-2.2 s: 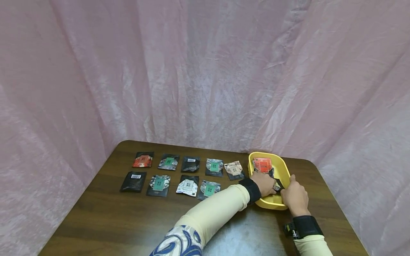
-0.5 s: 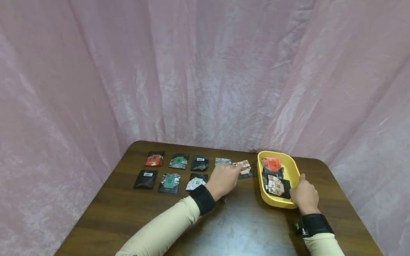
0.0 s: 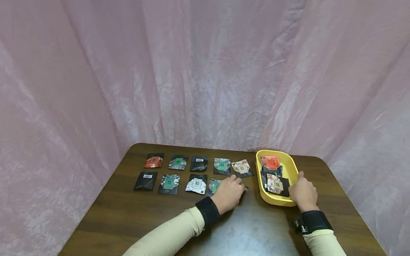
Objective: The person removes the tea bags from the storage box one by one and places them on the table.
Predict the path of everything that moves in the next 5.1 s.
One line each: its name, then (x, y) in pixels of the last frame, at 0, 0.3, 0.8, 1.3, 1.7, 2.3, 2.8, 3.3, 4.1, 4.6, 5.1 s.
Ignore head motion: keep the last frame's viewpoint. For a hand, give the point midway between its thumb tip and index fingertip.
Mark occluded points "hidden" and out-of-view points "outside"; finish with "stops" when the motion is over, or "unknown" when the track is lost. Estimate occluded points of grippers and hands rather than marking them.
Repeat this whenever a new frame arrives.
left hand: (238, 189) (242, 193) (245, 193) (246, 192) (254, 186) (272, 183) (272, 186) stops

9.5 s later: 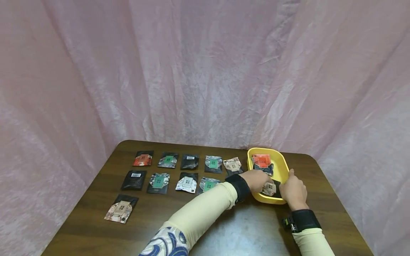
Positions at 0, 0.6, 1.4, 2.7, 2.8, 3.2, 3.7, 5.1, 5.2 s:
beige and black tea bag: (271, 188) (273, 188) (274, 185) (273, 179) (273, 177) (258, 169) (216, 187) (152, 209) (152, 209)
left hand: (264, 184) (265, 189) (267, 185) (263, 178) (263, 178) (253, 174) (209, 187) (146, 214) (145, 214)

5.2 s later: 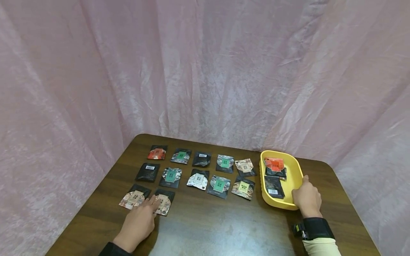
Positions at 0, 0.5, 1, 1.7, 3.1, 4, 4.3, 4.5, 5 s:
black tea bag with barcode: (274, 188) (274, 188) (274, 188) hidden (284, 192) (285, 185) (288, 183) (283, 182) (251, 183)
left hand: (156, 206) (159, 204) (207, 194) (282, 190) (277, 193) (279, 187) (283, 186) (277, 184) (249, 183)

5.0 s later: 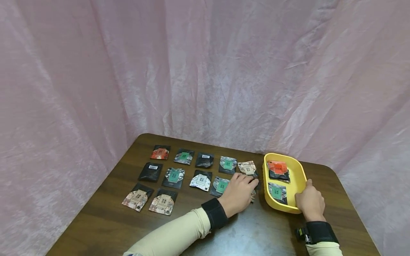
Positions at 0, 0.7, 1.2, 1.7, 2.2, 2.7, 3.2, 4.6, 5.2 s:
black tea bag with barcode: (255, 185) (215, 203) (198, 204) (196, 206) (195, 205) (192, 204) stops
left hand: (252, 185) (212, 202) (196, 207) (195, 208) (198, 211) (201, 211) (235, 209) (278, 198) (279, 199)

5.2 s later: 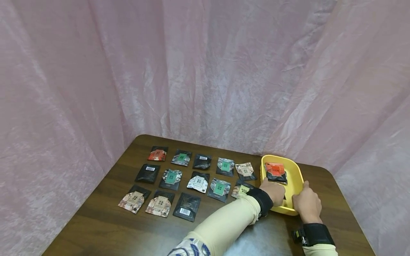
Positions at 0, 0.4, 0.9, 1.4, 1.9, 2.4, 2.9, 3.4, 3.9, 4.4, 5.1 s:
tea bag with green label: hidden (285, 196) (285, 191) (286, 189) (286, 185) (259, 179) (229, 191) (219, 205) (219, 210) (219, 211) (216, 209)
left hand: (276, 201) (277, 196) (279, 193) (278, 191) (283, 184) (259, 178) (225, 192) (216, 210) (215, 212) stops

